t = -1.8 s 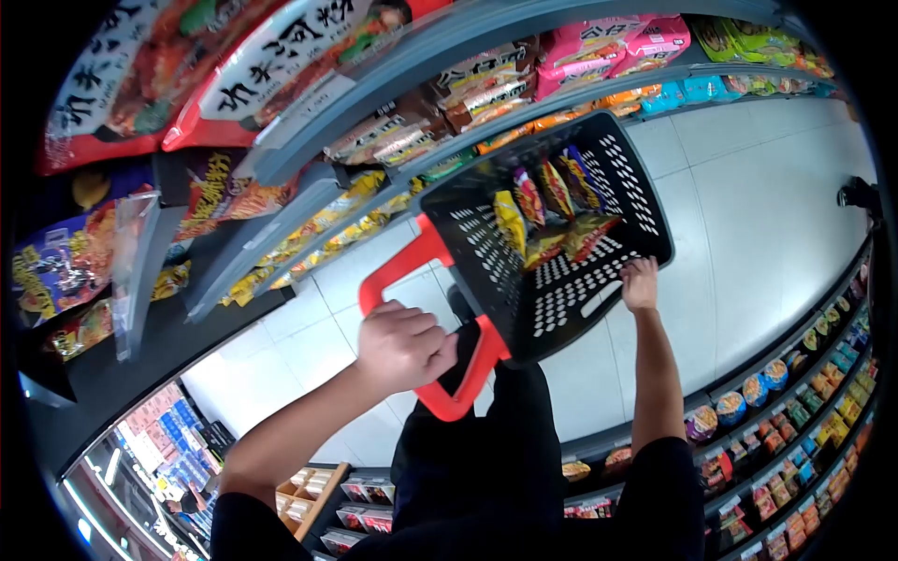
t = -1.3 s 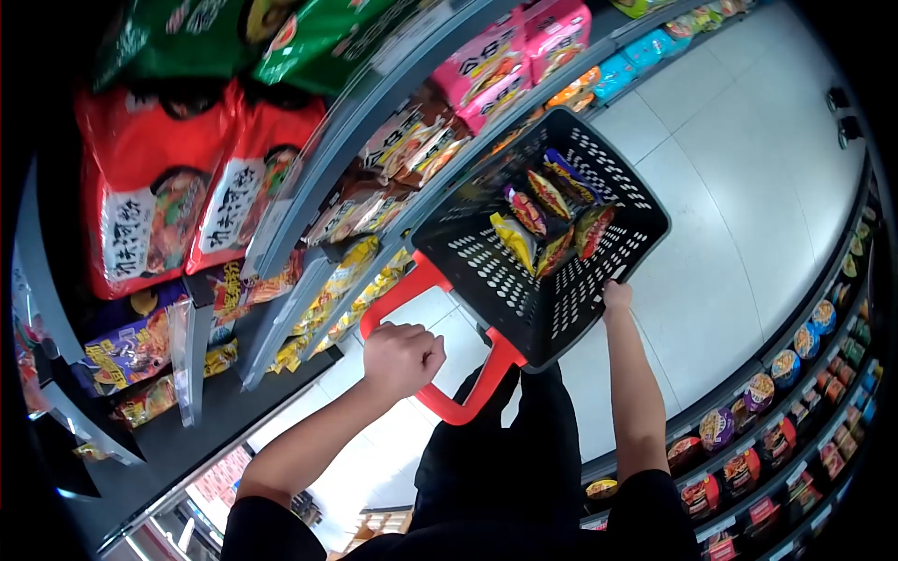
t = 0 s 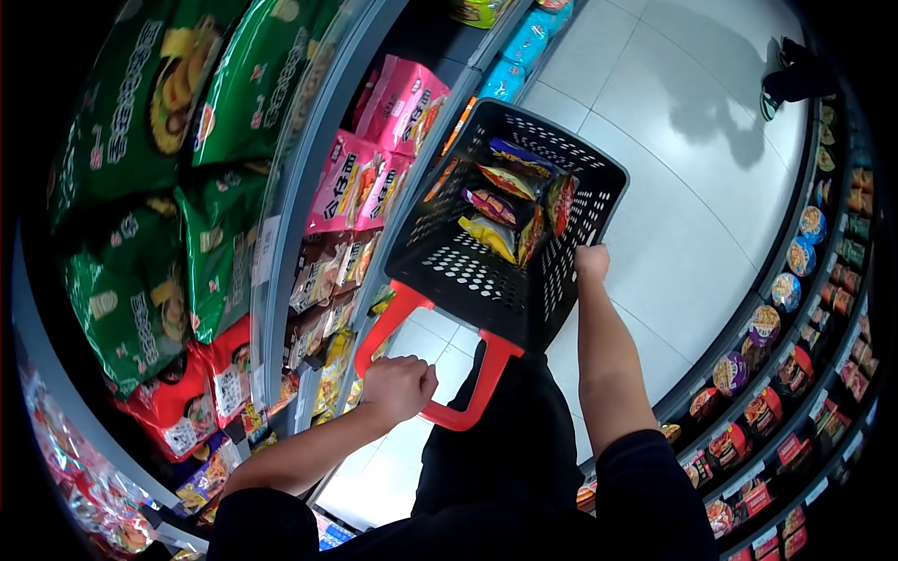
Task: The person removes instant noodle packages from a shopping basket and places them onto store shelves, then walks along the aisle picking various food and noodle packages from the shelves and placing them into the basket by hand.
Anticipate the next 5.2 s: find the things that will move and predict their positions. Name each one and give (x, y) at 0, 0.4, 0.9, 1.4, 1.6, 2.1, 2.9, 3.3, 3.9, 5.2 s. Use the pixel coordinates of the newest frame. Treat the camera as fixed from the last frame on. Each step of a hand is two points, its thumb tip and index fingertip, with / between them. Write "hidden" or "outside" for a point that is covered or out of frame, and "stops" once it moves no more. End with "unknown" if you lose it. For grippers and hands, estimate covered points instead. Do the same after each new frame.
black shopping basket with red handle: (505, 227) (528, 185) (548, 155) (568, 127) (586, 124) (618, 126) (588, 136) (592, 121) (592, 99) (562, 114)
left hand: (427, 369)/(416, 383) (448, 355)/(431, 368) (467, 343)/(447, 350) (508, 325)/(488, 324) (540, 328)/(522, 326) (561, 318)/(552, 322) (463, 328)/(451, 336) (469, 316)/(460, 322) (489, 280)/(479, 285) (509, 248)/(487, 257)
right hand: (583, 248)/(590, 250) (599, 229)/(603, 233) (609, 218)/(613, 222) (627, 198)/(630, 203) (638, 196)/(640, 201) (647, 200)/(650, 206) (619, 196)/(623, 202) (623, 187)/(627, 194) (625, 177)/(630, 183) (633, 172)/(647, 168)

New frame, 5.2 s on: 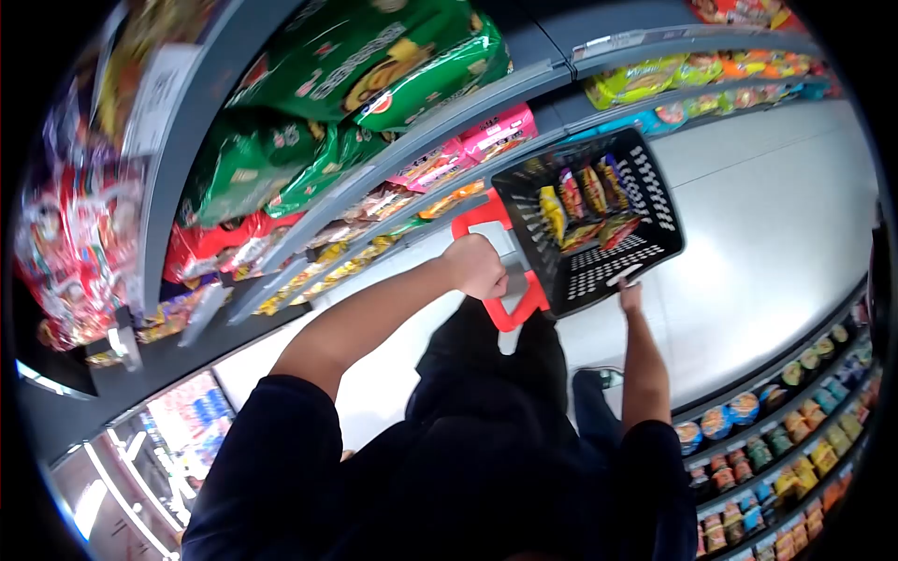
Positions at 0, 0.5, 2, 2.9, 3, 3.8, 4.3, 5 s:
black shopping basket with red handle: (586, 222) (504, 278) (516, 252) (643, 289) (643, 289) (639, 190) (545, 258) (522, 273)
red rice noodle multipack with white label: (203, 247) (203, 247) (229, 251) (525, 253) (619, 251) (625, 190) (614, 191) (614, 191)
left hand: (498, 279)/(483, 275) (457, 284)/(457, 273) (200, 296)/(184, 287) (448, 319)/(443, 278) (498, 307)/(501, 270) (539, 323)/(540, 299) (472, 319)/(483, 305) (102, 337)/(96, 327)
right hand: (617, 275)/(631, 278) (496, 310)/(506, 297) (500, 308)/(521, 291) (565, 329)/(608, 279) (663, 300)/(683, 283) (634, 221)/(636, 228) (588, 289)/(589, 290) (482, 296)/(490, 264)

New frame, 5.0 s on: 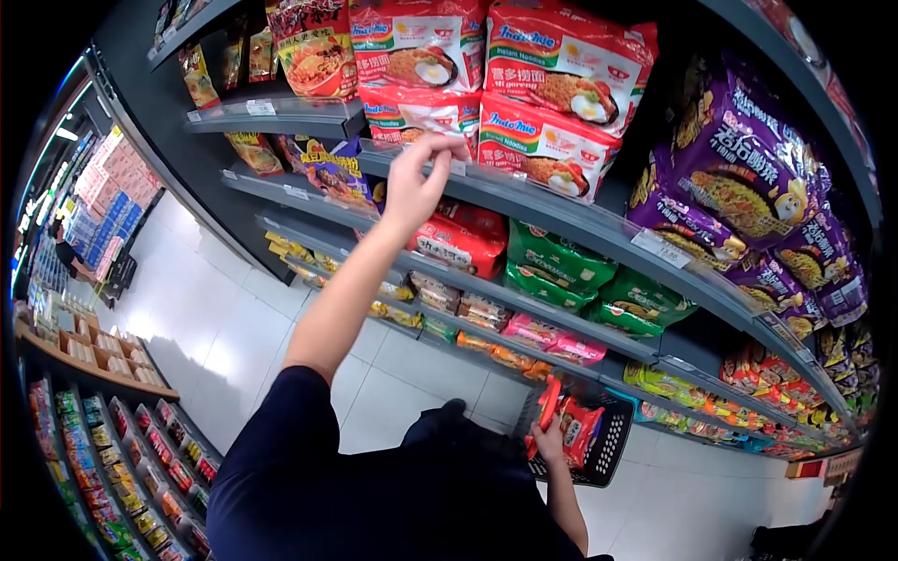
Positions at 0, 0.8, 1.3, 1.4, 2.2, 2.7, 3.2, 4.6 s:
black shopping basket with red handle: (572, 428) (590, 437) (653, 474) (653, 474) (624, 442) (610, 429) (616, 411) (612, 461)
red and white Indomie noodle multipack: (568, 63) (587, 92) (597, 317) (604, 384) (593, 460) (589, 441) (590, 437) hidden
dark green noodle multipack: (648, 295) (648, 295) (648, 295) (648, 295) (648, 295) (648, 295) (648, 295) (643, 409)
left hand: (448, 151)/(460, 143) (571, 55)/(573, 27) (575, 308)/(580, 302) (582, 369)/(598, 367) (552, 446)/(547, 442) (553, 444)/(551, 442) (562, 444)/(556, 440) (577, 446)/(572, 443)
right hand: (533, 424)/(549, 412) (548, 439)/(554, 439) (566, 460)/(631, 426) (574, 469)/(651, 430) (596, 467)/(588, 474) (586, 448)/(579, 459) (578, 446)/(587, 453) (656, 428)/(658, 430)

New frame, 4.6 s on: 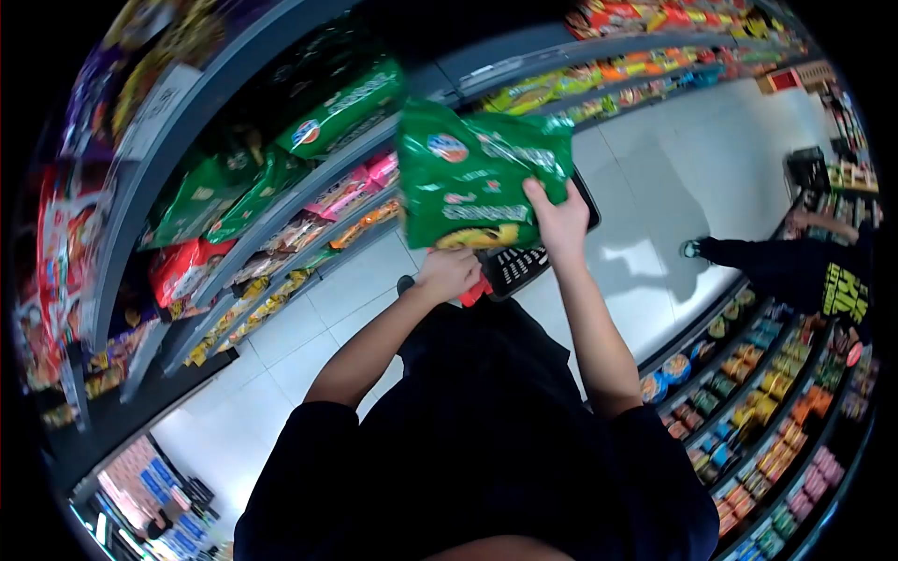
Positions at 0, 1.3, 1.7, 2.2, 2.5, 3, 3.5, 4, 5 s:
black shopping basket with red handle: (526, 252) (498, 204) (476, 221) (457, 232) (450, 235) (474, 213) (495, 210) (507, 217) (584, 212)
dark green noodle multipack: (484, 175) (492, 204) stops
pink noodle multipack: (340, 194) (340, 194) (340, 194) (340, 194) (340, 194) (340, 194) (340, 194) (349, 194) (518, 208)
left hand: (475, 267)/(467, 268) (457, 281)/(451, 284) (342, 272)/(358, 274) (185, 288)/(168, 276) (181, 292)/(165, 279) (326, 255)/(328, 238) (332, 204)/(330, 189) (333, 204)/(322, 193) (488, 215)/(501, 189)
right hand: (528, 181)/(541, 175) (481, 241)/(477, 245) (439, 247)/(439, 243) (429, 270)/(437, 263) (429, 277)/(440, 267) (449, 295)/(457, 287) (454, 293)/(462, 280) (455, 297)/(458, 279) (522, 237)/(539, 191)

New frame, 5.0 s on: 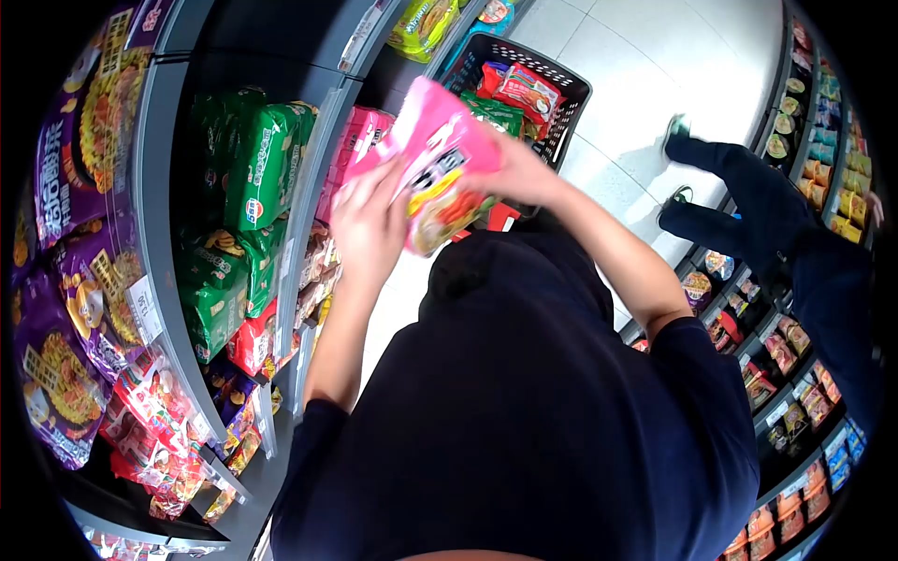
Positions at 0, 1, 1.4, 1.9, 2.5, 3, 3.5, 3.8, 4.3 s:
black shopping basket with red handle: (519, 115) (483, 101) (490, 95) (492, 93) (483, 104) (487, 107) (503, 92) (532, 62) (557, 27)
pink noodle multipack: (432, 165) (520, 146) (506, 158) (520, 159) (515, 169) (562, 83) stops
left hand: (405, 194)/(401, 164) (444, 198)/(450, 187) (445, 200)/(453, 191) (446, 200)/(453, 191) (435, 204)/(442, 194) (459, 173)/(458, 168) (479, 157)/(484, 143) (491, 140)/(503, 113) (404, 61)/(408, 59)
right hand: (461, 184)/(463, 121) (532, 139)/(527, 123) (504, 144)/(517, 130) (532, 150)/(529, 129) (509, 151)/(527, 129) (469, 201)/(467, 205) (477, 175)/(484, 160) (496, 134)/(495, 118) (521, 87)/(516, 76)

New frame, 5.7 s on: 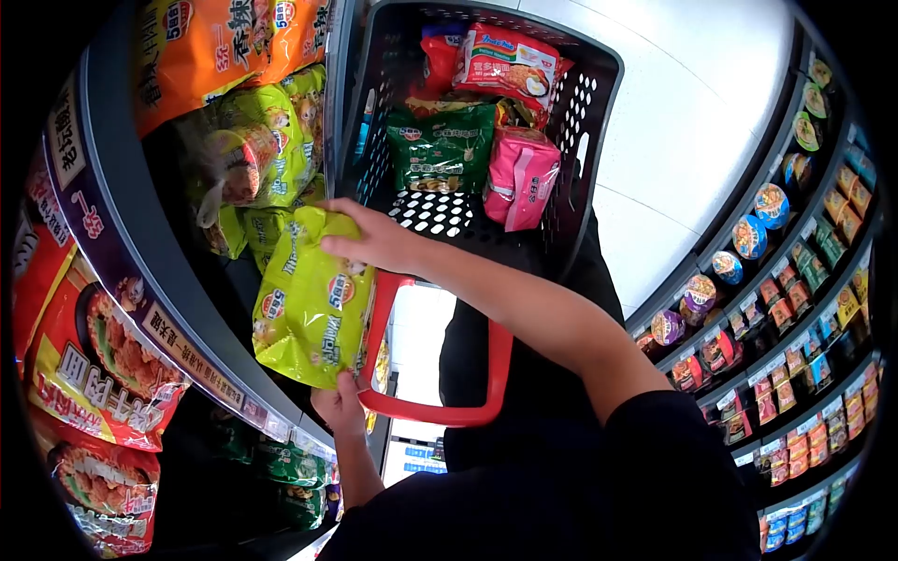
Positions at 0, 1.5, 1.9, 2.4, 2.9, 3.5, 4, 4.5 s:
black shopping basket with red handle: (480, 147) (446, 173) (437, 205) (462, 205) (441, 239) (432, 287) (428, 270) (422, 329)
lime green noodle multipack: (314, 295) (524, 96) stops
left hand: (335, 372)/(347, 382) (362, 344)/(346, 333) (356, 374)/(353, 364) (388, 393)/(389, 393) (364, 420)/(359, 420) (373, 428)/(372, 428) (375, 424)/(374, 422) (363, 405)/(375, 402)
right hand: (325, 251)/(324, 206) (591, 100)/(627, 81) (585, 118)/(621, 83) (595, 101)/(626, 71) (589, 136)/(612, 118) (564, 191)/(584, 170) (567, 179)/(588, 157) (589, 178)/(573, 161)

